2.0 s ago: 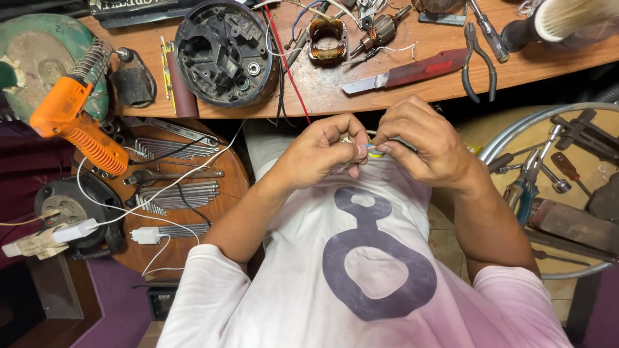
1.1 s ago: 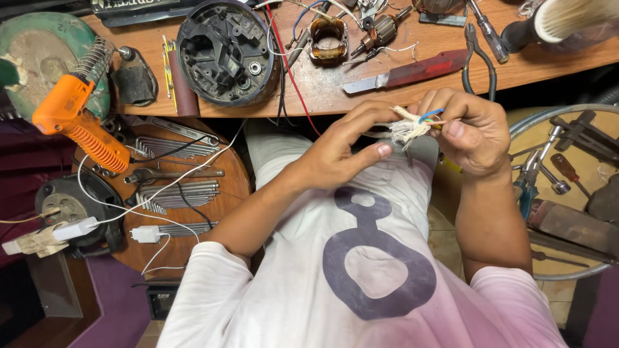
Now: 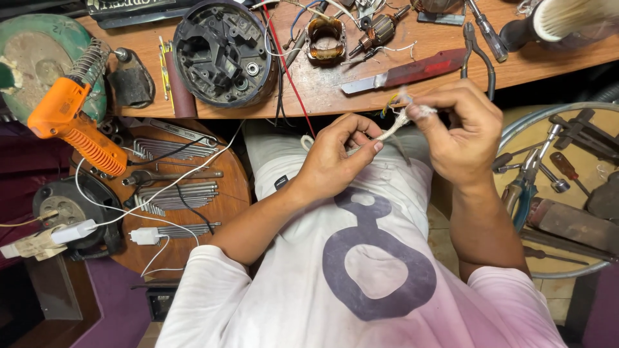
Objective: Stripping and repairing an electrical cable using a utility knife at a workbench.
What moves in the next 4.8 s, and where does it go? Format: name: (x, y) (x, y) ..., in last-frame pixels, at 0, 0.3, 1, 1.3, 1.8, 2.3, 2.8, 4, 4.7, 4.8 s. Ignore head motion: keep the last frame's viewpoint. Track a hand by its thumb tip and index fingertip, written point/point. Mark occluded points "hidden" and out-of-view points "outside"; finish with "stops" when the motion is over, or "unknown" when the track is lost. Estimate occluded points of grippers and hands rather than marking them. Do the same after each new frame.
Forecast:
white electrical cable with frayed end: (385, 134) (381, 133) (373, 129) (363, 124) (369, 114) (369, 118) (375, 119) (376, 113) stops
red-handled utility knife: (405, 73) (405, 73) (407, 73) (407, 91) (407, 130) (401, 143) (386, 148) (388, 144) (382, 140) (381, 138)
left hand: (378, 148)/(381, 134) (367, 145)/(382, 135) (367, 140)/(373, 129) (355, 133)/(367, 118) (366, 126)/(369, 104) (365, 128)/(368, 103) (379, 133)/(376, 107) (370, 126)/(374, 104) (372, 134)/(368, 107) (371, 135)/(367, 110)
right hand: (413, 105)/(423, 100) (428, 76)/(424, 56) (401, 92)/(395, 67) (402, 100)/(399, 79) (412, 135)/(403, 102) (407, 140)/(400, 107) (394, 139)/(383, 113) (393, 140)/(393, 99) (381, 137)/(378, 105) (378, 135)/(376, 105)

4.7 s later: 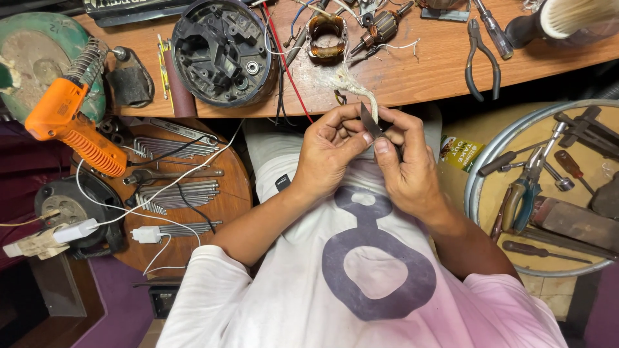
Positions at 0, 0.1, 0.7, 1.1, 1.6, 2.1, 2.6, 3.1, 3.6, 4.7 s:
white electrical cable with frayed end: (374, 112) (374, 113) (371, 120) (373, 112) (358, 98) (375, 110) (378, 111) (382, 123) (369, 105) (375, 123)
red-handled utility knife: (383, 143) (382, 142) (389, 142) (380, 138) (383, 135) (387, 141) (381, 134) (396, 138) (385, 149) (381, 135)
left hand: (373, 136)/(369, 108) (372, 137)/(368, 111) (371, 133)/(365, 107) (372, 134)/(366, 111) (379, 133)/(372, 110) (372, 135)/(370, 106) (376, 138)/(373, 110) (376, 137)/(380, 116) (361, 126)/(367, 98) (375, 136)/(373, 114)
right hand: (382, 139)/(379, 106) (379, 137)/(376, 106) (397, 127)/(382, 111) (382, 134)/(377, 110) (384, 129)/(381, 110) (390, 134)/(386, 103) (380, 129)/(380, 104) (403, 121)/(395, 101) (391, 146)/(387, 109) (390, 127)/(378, 111)

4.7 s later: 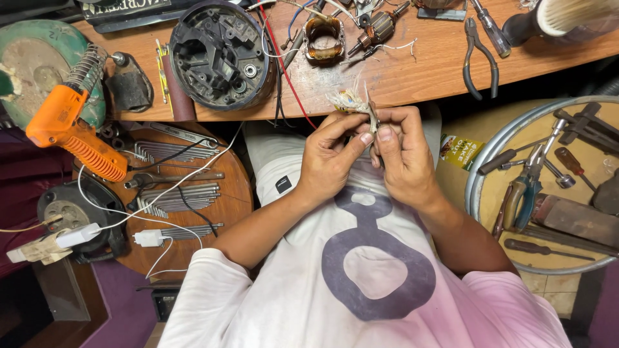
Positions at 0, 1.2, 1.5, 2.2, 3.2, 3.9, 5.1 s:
white electrical cable with frayed end: (372, 124) (376, 124) (375, 122) (381, 125) (384, 131) (382, 127) (376, 122)
red-handled utility knife: (378, 135) (392, 141) (389, 139) (390, 139) (394, 141) (392, 139) (405, 150)
right hand: (387, 128)/(376, 111) (399, 120)/(383, 111) (394, 134)/(386, 108) (391, 124)/(384, 114) (397, 118)/(388, 108) (395, 128)/(388, 111) (412, 124)/(391, 110)

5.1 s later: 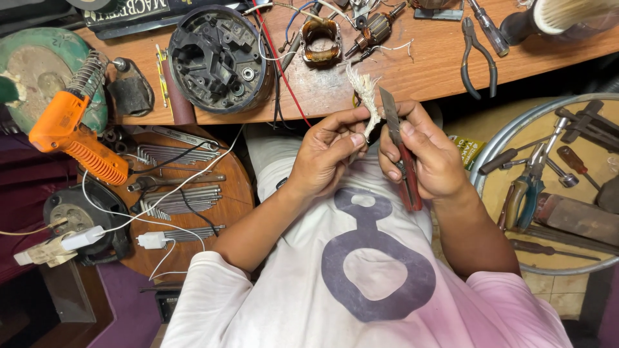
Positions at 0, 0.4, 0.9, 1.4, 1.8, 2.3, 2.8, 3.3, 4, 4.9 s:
white electrical cable with frayed end: (372, 123) (373, 124) (376, 127) (378, 123) (380, 129) (380, 125) (383, 127) (385, 130) (381, 128) (356, 119)
red-handled utility knife: (401, 150) (388, 141) (388, 141) (391, 143) (392, 146) (396, 149) (399, 151) (400, 149) (402, 155) (407, 81)
left hand: (363, 139)/(365, 111) (367, 141)/(368, 115) (368, 141)/(373, 118) (371, 137)/(375, 111) (381, 145)/(383, 118) (374, 141)/(376, 114) (375, 143)/(377, 116) (381, 145)/(385, 118) (379, 144)/(376, 124) (344, 130)/(357, 127)
right hand: (408, 124)/(387, 111) (389, 134)/(383, 112) (391, 129)/(387, 115) (396, 129)/(389, 111) (395, 124)/(390, 115) (400, 128)/(390, 112) (405, 126)/(392, 113) (406, 120)/(396, 114) (410, 125)/(398, 120) (380, 87)/(374, 75)

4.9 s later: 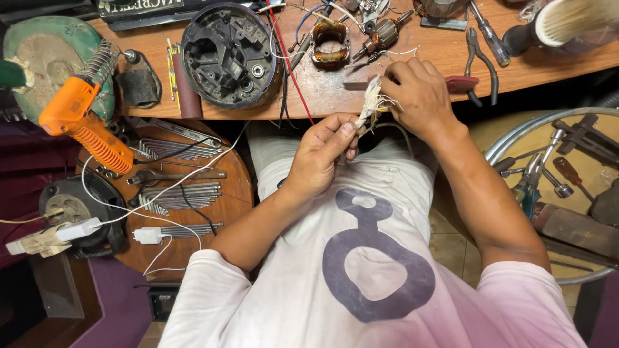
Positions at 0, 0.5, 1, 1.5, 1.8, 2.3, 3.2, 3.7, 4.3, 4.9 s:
white electrical cable with frayed end: (363, 118) (377, 124) (382, 128) (388, 129) (384, 131) (371, 122) (380, 132) (391, 146) (388, 135) (393, 137)
red-handled utility knife: (412, 85) (411, 79) (413, 76) (410, 69) stops
left hand: (350, 128)/(362, 126) (368, 137)/(374, 132) (373, 140)/(379, 137) (382, 139)/(387, 135) (386, 149)/(384, 142) (359, 127)/(368, 131) (370, 148)/(377, 140) (376, 151)/(387, 151) (381, 148)/(385, 143) (382, 148)/(391, 153)
right hand: (385, 90)/(380, 78) (394, 84)/(392, 70) (404, 79)/(387, 77) (404, 125)/(402, 121) (393, 128)/(387, 136) (424, 127)/(445, 117) (396, 142)/(425, 122) (411, 141)/(419, 120) (391, 139)/(403, 129) (412, 141)/(433, 125)

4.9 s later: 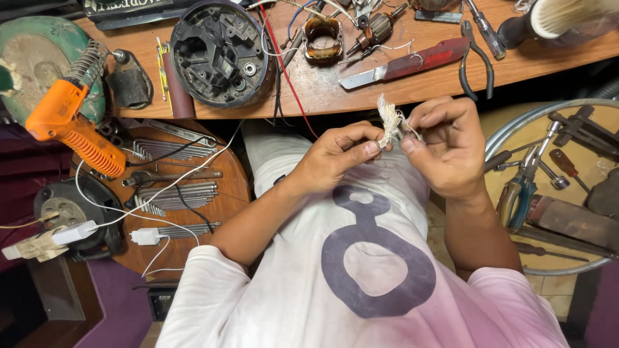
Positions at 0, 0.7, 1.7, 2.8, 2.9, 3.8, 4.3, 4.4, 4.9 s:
white electrical cable with frayed end: (388, 136) (379, 141) (383, 133) (385, 133) (384, 134) (368, 129) (365, 121) stops
red-handled utility knife: (406, 65) (406, 65) (406, 65) (406, 65) (406, 65) (405, 69) (401, 128) (389, 142) (384, 150)
left hand: (377, 148)/(386, 152) (369, 152)/(378, 150) (379, 145)/(382, 139) (383, 146)/(385, 138) (383, 147)/(388, 142) (358, 142)/(365, 132) (356, 130)/(364, 117) (358, 130)/(364, 117) (360, 130)/(369, 119)
right hand: (407, 139)/(428, 123) (408, 133)/(429, 117) (391, 135)/(410, 127) (394, 133)/(417, 129) (396, 133)/(420, 122) (389, 80)/(383, 59) (410, 136)/(393, 108) (405, 144)/(381, 122) (395, 140)/(376, 115)

